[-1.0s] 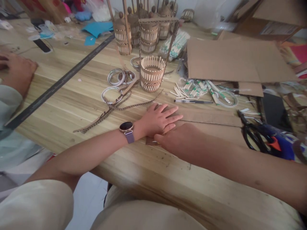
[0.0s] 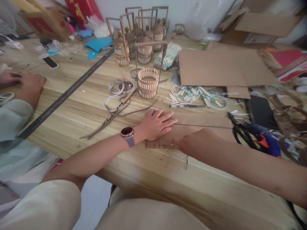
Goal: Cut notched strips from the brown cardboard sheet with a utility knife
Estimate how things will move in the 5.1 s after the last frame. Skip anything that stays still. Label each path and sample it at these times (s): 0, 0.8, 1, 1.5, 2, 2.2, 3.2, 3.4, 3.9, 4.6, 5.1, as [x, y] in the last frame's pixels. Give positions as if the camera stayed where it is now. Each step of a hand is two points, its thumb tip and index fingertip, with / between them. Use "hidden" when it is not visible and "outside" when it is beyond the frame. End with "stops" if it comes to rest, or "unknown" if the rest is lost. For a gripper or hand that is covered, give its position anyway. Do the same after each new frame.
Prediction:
brown cardboard sheet with printed back: [185, 132] [186, 132] [186, 133] [187, 126] [186, 125] [185, 124] [180, 130] [179, 132] [180, 124] [175, 127] [210, 122]
black and yellow utility knife: hidden [183, 175] [183, 175] [183, 175] [183, 175] [183, 175] [183, 175] [183, 175] [183, 175] [179, 171] [255, 176]
left hand: [171, 128]/[177, 120] [169, 129]/[172, 118] [155, 151]/[159, 133] [144, 131]/[149, 128] [149, 112]/[149, 113] [147, 109]/[147, 111] [132, 119]/[139, 116] [132, 122]/[138, 122] [149, 139]/[153, 117] [171, 139]/[185, 130] [171, 140]/[208, 123]

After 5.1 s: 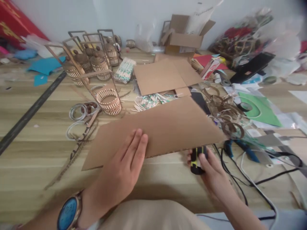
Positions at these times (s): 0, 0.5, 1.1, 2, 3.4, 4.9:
brown cardboard sheet with printed back: [153, 132] [130, 148] [133, 155] [133, 153] [138, 141] [140, 154]
black and yellow utility knife: [197, 157] [190, 140] [187, 142] [186, 139] [189, 143] [198, 143]
left hand: [131, 156]/[147, 137] [123, 176]/[121, 157] [115, 183]/[119, 165] [116, 182]/[121, 166] [135, 160]/[141, 133] [135, 175]/[143, 143]
right hand: [199, 153]/[194, 151] [192, 143]/[187, 144] [191, 145]/[183, 150] [190, 145]/[183, 145] [189, 142]/[184, 144] [196, 152]/[195, 143]

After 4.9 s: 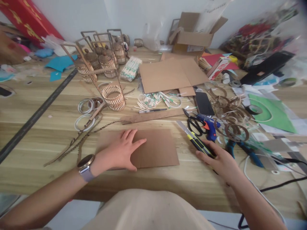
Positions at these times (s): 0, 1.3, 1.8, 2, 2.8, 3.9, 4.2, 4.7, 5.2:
brown cardboard sheet with printed back: [140, 149] [136, 138] [136, 138] [136, 139] [136, 137] [137, 137] [137, 136] [138, 135] [139, 138]
black and yellow utility knife: [198, 142] [191, 145] [190, 148] [189, 148] [187, 148] [189, 147] [188, 143] stops
left hand: [134, 168]/[143, 138] [131, 156]/[139, 130] [133, 156]/[140, 131] [134, 156]/[142, 135] [141, 154]/[153, 147] [147, 151]/[158, 143] [146, 148]/[154, 140] stops
right hand: [195, 151]/[195, 143] [194, 150]/[186, 140] [193, 151]/[184, 141] [189, 152]/[182, 141] [188, 153]/[182, 142] [189, 151]/[184, 140] [187, 146]/[184, 137] stops

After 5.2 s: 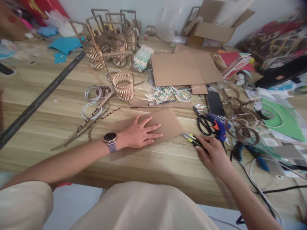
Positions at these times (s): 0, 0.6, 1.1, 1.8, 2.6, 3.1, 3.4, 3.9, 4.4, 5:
black and yellow utility knife: [197, 142] [195, 141] [193, 145] [190, 147] [189, 146] [188, 149] [187, 147] [185, 146] [185, 150] [180, 150]
left hand: [153, 140]/[161, 136] [154, 140]/[162, 135] [154, 141]/[162, 136] [154, 141]/[162, 136] [145, 144]/[154, 135] [146, 143]/[155, 135] [146, 143]/[155, 135] [148, 141]/[156, 134] stops
right hand: [196, 145]/[193, 135] [196, 146]/[194, 136] [194, 149]/[191, 138] [190, 151]/[187, 139] [188, 150]/[185, 139] [188, 152]/[185, 141] [187, 153]/[184, 141] [185, 151]/[183, 140] [185, 154]/[182, 142] [182, 156]/[179, 145]

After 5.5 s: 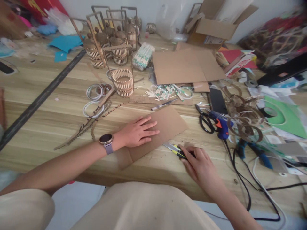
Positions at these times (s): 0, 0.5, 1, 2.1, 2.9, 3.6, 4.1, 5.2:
brown cardboard sheet with printed back: [150, 134] [150, 134] [150, 134] [164, 164] [158, 167] [158, 164] [166, 168] [163, 176]
black and yellow utility knife: [180, 153] [176, 152] [177, 155] [245, 143] [158, 145] [166, 148] [159, 144] [128, 142]
right hand: [182, 156]/[178, 144] [178, 159]/[173, 146] [176, 158]/[171, 147] [236, 148]/[239, 138] [173, 149]/[164, 147] [186, 153]/[174, 153] [175, 145]/[168, 146] [147, 144]/[141, 147]

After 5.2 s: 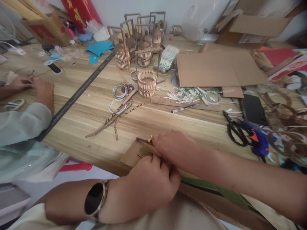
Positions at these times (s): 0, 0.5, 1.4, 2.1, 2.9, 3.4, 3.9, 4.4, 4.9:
brown cardboard sheet with printed back: [185, 182] [181, 184] [184, 179] [179, 186] [223, 145] [188, 85] [178, 100] [186, 101] [186, 95]
black and yellow utility knife: [153, 141] [158, 144] hidden [162, 149] [201, 131] [228, 144] stops
thin cardboard strip: hidden hidden hidden hidden hidden [201, 154] [204, 154] [208, 155] [251, 133]
left hand: [166, 174]/[169, 171] [156, 171]/[161, 168] [161, 175]/[165, 168] [161, 176]/[165, 170] [157, 143]/[152, 143] [155, 119]/[154, 106] [154, 113]/[156, 108] [166, 110]/[167, 109] [175, 107]/[169, 102]
right hand: [167, 146]/[160, 148] [174, 150]/[166, 153] unknown

